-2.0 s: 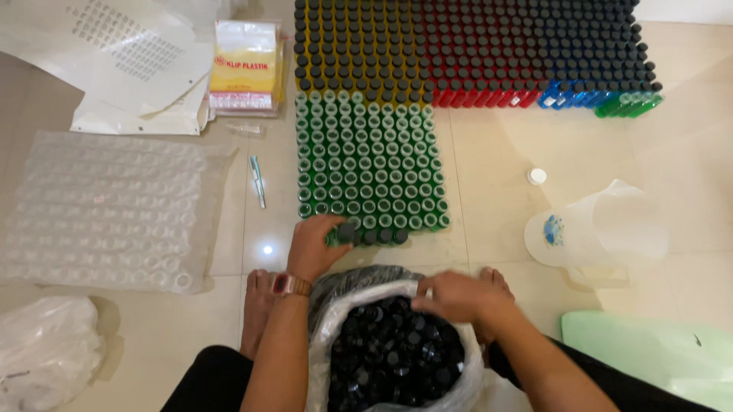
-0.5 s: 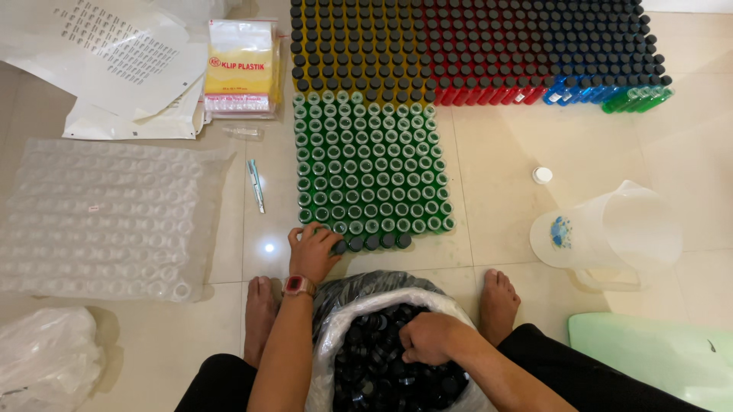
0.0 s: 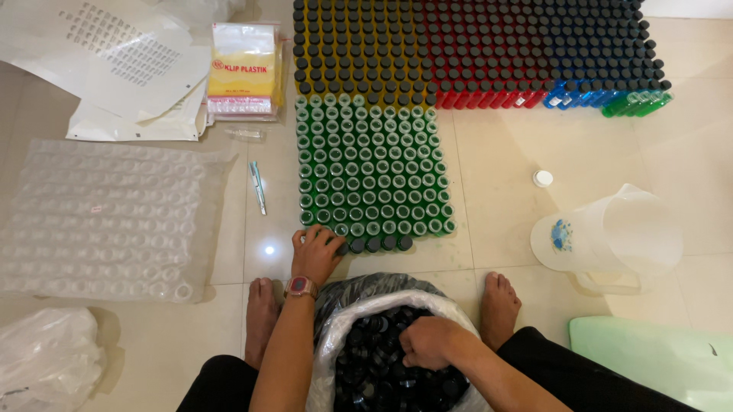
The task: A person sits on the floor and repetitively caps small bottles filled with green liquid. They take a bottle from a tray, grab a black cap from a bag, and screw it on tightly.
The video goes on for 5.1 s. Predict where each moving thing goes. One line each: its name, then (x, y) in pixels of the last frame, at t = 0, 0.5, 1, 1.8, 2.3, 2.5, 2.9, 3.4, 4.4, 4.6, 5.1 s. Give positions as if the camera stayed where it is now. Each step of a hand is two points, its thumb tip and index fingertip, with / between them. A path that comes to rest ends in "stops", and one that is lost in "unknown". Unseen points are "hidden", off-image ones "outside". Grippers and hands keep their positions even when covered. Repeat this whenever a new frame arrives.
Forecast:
small green bottle: hidden (325, 247) (325, 247) (363, 235) (381, 242) (425, 263) (442, 281) (438, 305) (416, 289) (393, 276) (352, 252)
black bottle cap: hidden hidden hidden hidden (431, 293) (466, 261) (466, 284) (454, 300) hidden hidden hidden
left hand: (340, 261)/(345, 247) (332, 265)/(321, 243) (332, 263)/(322, 249) (387, 246)/(373, 219) (403, 254)/(390, 211) (452, 282)/(445, 234) (477, 296)/(463, 252) (494, 332)/(482, 295) (457, 303)/(417, 307) (426, 283)/(406, 294) (424, 244)/(411, 266)
right hand: (407, 368)/(413, 360) (411, 358)/(417, 344) (396, 353)/(399, 339) (409, 344)/(399, 334) (439, 324)/(413, 276) (469, 281)/(446, 246) (472, 312)/(441, 270) (490, 336)/(453, 296) (421, 274)/(461, 280) (413, 257)/(446, 264) (417, 234)/(433, 237)

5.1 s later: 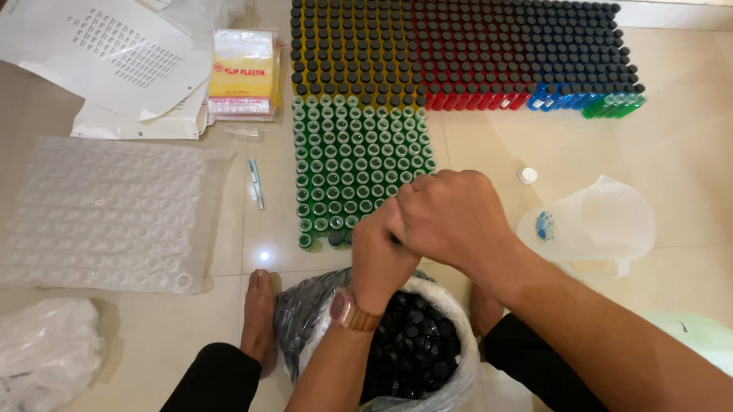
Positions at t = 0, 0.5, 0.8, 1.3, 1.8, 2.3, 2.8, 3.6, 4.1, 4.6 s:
small green bottle: (343, 235) (320, 225) (316, 244) stops
small green bottle: (306, 241) (306, 241) (306, 241) (306, 241) (306, 241) (306, 241) (302, 238) (281, 213) (307, 200) (340, 208)
black bottle cap: hidden (324, 221) (318, 241) stops
left hand: (413, 224)/(401, 243) (337, 240)/(327, 217) (328, 261)/(321, 239) (327, 266)/(322, 247) (324, 263)/(324, 245) (320, 260)/(315, 231) (316, 257)/(300, 240) (294, 224)/(282, 210) (329, 213)/(318, 189) (352, 218)/(344, 188)
right hand: (406, 213)/(421, 216) (408, 238)/(417, 247) (401, 270)/(409, 275) (389, 290)/(399, 291) (385, 292)/(396, 292) (386, 296)/(393, 295) (387, 340)/(378, 313) (382, 335)/(385, 323) (392, 333)/(376, 330) (411, 316)/(390, 309)

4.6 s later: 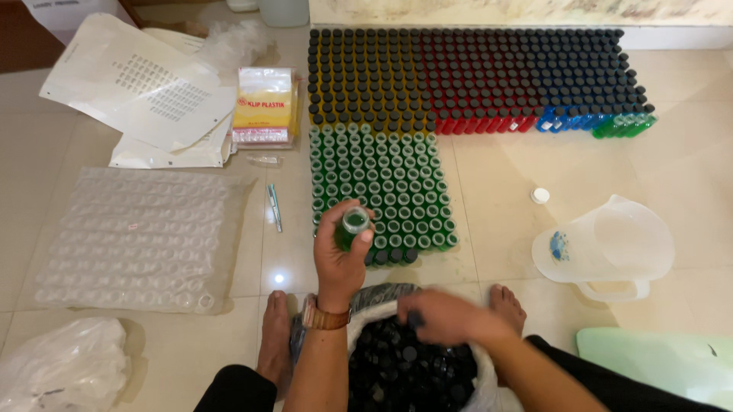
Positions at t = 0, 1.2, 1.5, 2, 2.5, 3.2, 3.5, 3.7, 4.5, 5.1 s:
small green bottle: (352, 227) (437, 297) (441, 321) (440, 320) (433, 284) (435, 297) (439, 322) (442, 305) (439, 292) (444, 300)
black bottle cap: (415, 319) (454, 294) (453, 290) (451, 282) (448, 275) (445, 293) (446, 292) (447, 291) (452, 286) hidden
left hand: (366, 238)/(358, 210) (476, 328)/(474, 303) (469, 361)/(471, 339) (470, 364)/(472, 341) (466, 304)/(471, 284) (472, 314)/(460, 309) (468, 364)/(465, 339) (480, 328)/(467, 320) (475, 305)/(454, 307) (486, 330)/(486, 324)
right hand: (426, 336)/(405, 329) (485, 316)/(440, 303) (491, 331)/(440, 330) (490, 337)/(439, 332) (449, 301)/(431, 269) (469, 314)/(432, 288) (485, 351)/(431, 327) (467, 323)/(438, 299) (467, 311)/(438, 291) (442, 328)/(475, 296)

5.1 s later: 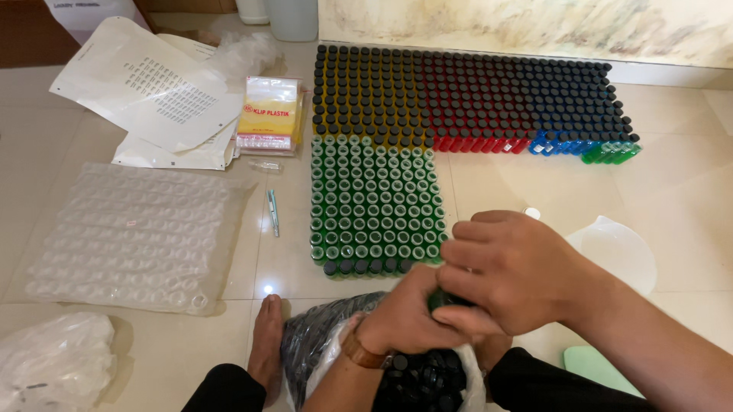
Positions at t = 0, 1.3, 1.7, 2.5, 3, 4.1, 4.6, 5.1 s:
small green bottle: (439, 301) hidden hidden (308, 239) (307, 272) hidden hidden (318, 268)
small green bottle: (317, 254) (317, 254) (317, 254) (317, 254) (317, 254) (317, 245) (318, 245) (307, 234)
black bottle cap: hidden hidden hidden (304, 235) (306, 270) hidden hidden (318, 267)
left hand: (477, 330)/(477, 324) (435, 277)/(430, 292) (432, 263)/(425, 248) (319, 244)/(295, 233) (315, 283)/(304, 271) (317, 266)/(306, 257) (323, 264)/(314, 255) (309, 253)/(297, 245)
right hand: (437, 320)/(469, 294) (428, 262)/(449, 275) (419, 252)/(440, 274) (437, 251)/(450, 272) (413, 324)/(422, 326) (404, 372)/(388, 364) (401, 374)/(391, 364) (403, 361)/(392, 363)

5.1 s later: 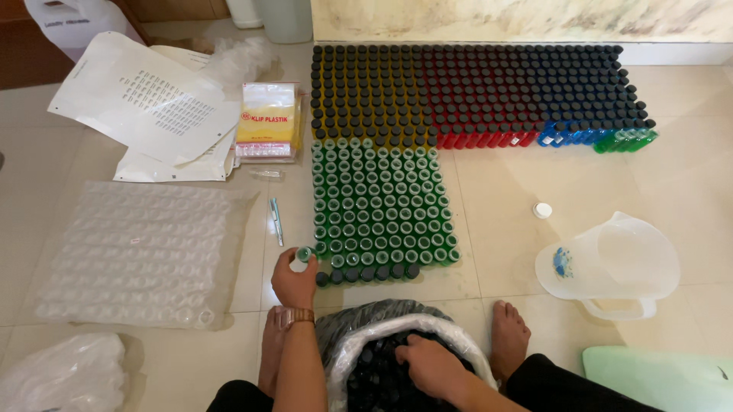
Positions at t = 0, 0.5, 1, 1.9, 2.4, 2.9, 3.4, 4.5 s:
small green bottle: (306, 255) (327, 236) (442, 291) (473, 346) (471, 348) (466, 341) (473, 379) hidden
black bottle cap: hidden hidden (469, 244) (483, 321) (478, 334) (480, 321) hidden hidden
left hand: (313, 263)/(301, 256) (342, 235)/(326, 214) (423, 276)/(425, 227) (506, 346)/(509, 303) (499, 365)/(495, 351) (502, 361)/(493, 353) outside/(488, 404) (481, 335)/(467, 342)
right hand: (415, 369)/(403, 371) (410, 351)/(403, 348) (464, 276)/(496, 274) (492, 337)/(461, 327) (483, 355)/(462, 335) (479, 346)/(464, 326) (466, 368)/(501, 360) (458, 311)/(487, 318)

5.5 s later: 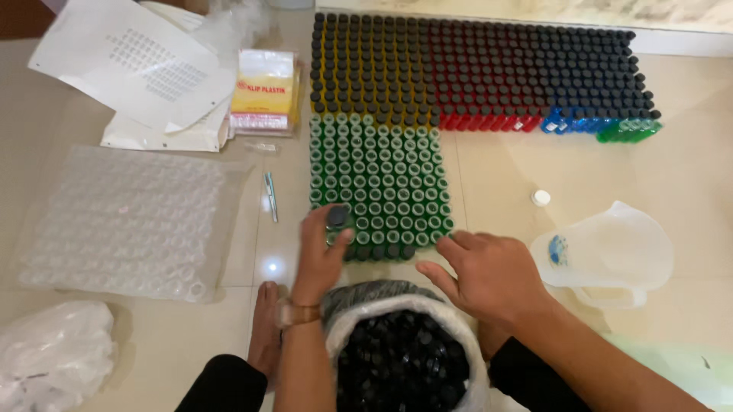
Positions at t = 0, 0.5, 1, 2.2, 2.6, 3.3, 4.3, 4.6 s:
small green bottle: (336, 223) (303, 241) (312, 244) (318, 244) hidden hidden (317, 250) (317, 250)
small green bottle: (333, 239) (333, 239) (333, 239) (333, 239) (333, 237) (331, 236) (389, 235) (414, 268)
black bottle cap: (337, 215) (300, 238) (312, 243) (318, 243) hidden hidden (317, 249) (317, 249)
left hand: (350, 235)/(339, 212) (311, 251)/(302, 234) (309, 255)/(311, 239) (327, 252)/(320, 233) (339, 250)/(328, 239) (337, 246)/(328, 235) (401, 247)/(396, 209) (424, 274)/(422, 232)
right hand: (424, 270)/(448, 260) (430, 318)/(453, 312) (427, 349)/(445, 340) (410, 387)/(400, 369) (434, 354)/(429, 345) (484, 314)/(488, 296) (418, 373)/(394, 365) (466, 297)/(445, 272)

